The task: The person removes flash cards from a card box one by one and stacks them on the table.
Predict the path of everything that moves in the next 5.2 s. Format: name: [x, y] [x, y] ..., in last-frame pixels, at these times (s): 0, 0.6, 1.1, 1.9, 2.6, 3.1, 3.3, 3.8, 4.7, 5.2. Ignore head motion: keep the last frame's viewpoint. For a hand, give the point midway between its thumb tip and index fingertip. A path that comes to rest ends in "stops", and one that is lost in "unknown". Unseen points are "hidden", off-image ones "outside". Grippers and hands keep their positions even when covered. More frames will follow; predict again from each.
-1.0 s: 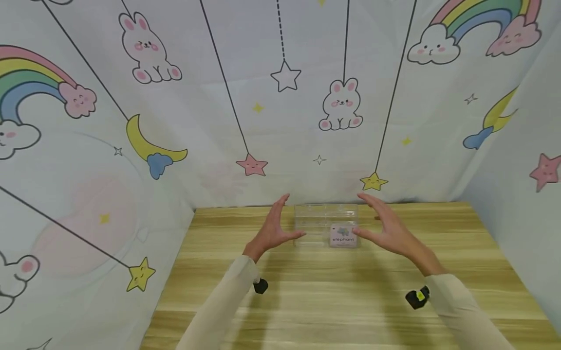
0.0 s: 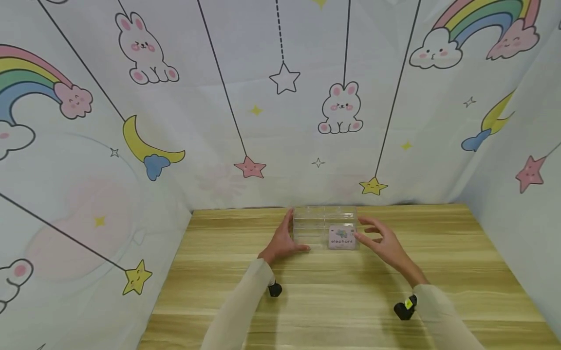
pink elephant flash card: [342, 237] [342, 237] [343, 239] [343, 239] [341, 240] [340, 241] [340, 241] [342, 238] [348, 237] [352, 244]
right hand: [352, 225] [349, 233] [350, 233] [350, 234] [347, 235] [344, 236] [343, 236] [344, 232] [346, 229] [349, 237]

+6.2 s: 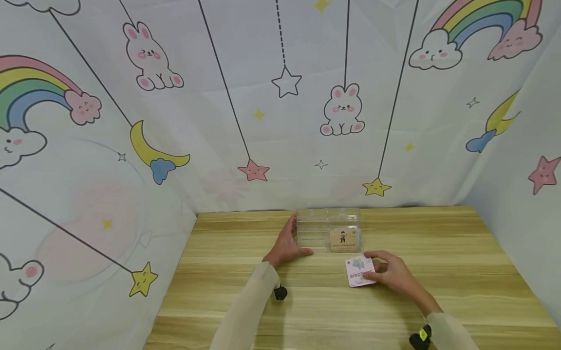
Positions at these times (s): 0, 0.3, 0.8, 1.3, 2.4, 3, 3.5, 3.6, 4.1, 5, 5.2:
right hand: [357, 263] [356, 266] [356, 269] [356, 270] [348, 243] stops

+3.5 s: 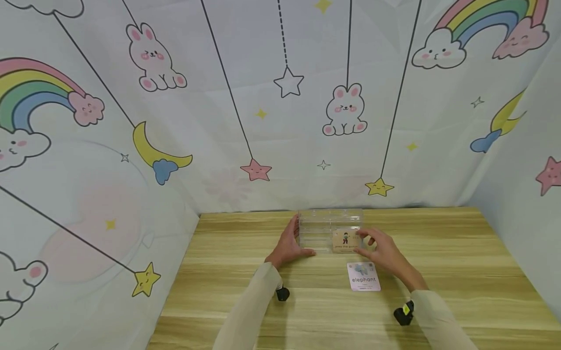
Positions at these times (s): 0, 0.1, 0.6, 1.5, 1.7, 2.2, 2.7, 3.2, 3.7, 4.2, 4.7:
orange guitar player flash card: [346, 241] [346, 241] [346, 241] [346, 243] [346, 243] [346, 243] [347, 239] [352, 241] [356, 244] [362, 253] [363, 267]
right hand: [349, 240] [350, 240] [350, 239] [350, 240] [348, 241] [345, 242] [345, 237] [348, 235] [352, 238] [358, 246] [359, 258]

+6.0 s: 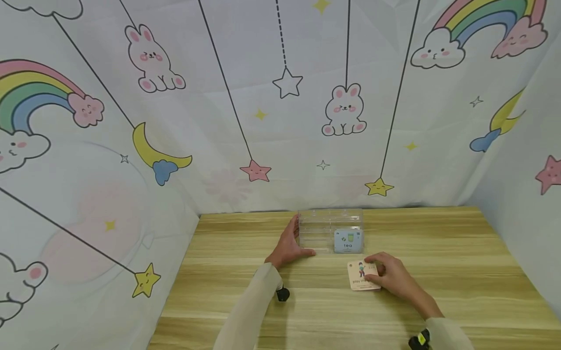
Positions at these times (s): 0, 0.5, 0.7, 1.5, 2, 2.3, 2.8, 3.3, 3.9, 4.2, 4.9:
right hand: [358, 267] [358, 267] [358, 267] [358, 267] [357, 253] [355, 245] [352, 238] [352, 237] [353, 238] [352, 239] [346, 244]

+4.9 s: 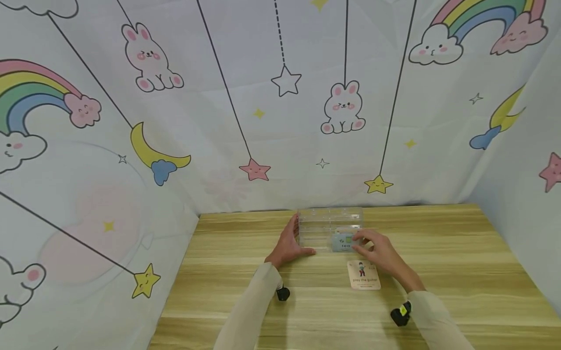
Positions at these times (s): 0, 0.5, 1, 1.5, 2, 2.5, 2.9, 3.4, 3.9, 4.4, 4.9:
blue tea flash card: [345, 242] [347, 239] [350, 237] [355, 237] [360, 245] [365, 257] [363, 268] [364, 273] stops
right hand: [346, 242] [345, 237] [345, 232] [350, 232] [356, 238] [360, 249] [359, 258] [358, 264] stops

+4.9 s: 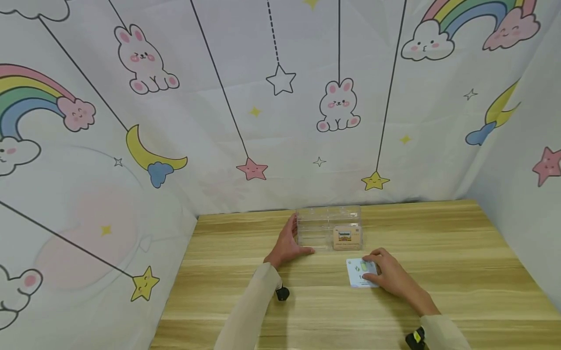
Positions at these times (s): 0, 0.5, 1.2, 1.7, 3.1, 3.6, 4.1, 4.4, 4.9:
right hand: [356, 265] [355, 252] [352, 235] [351, 234] [352, 233] [350, 234] [347, 238] [344, 238] [345, 232]

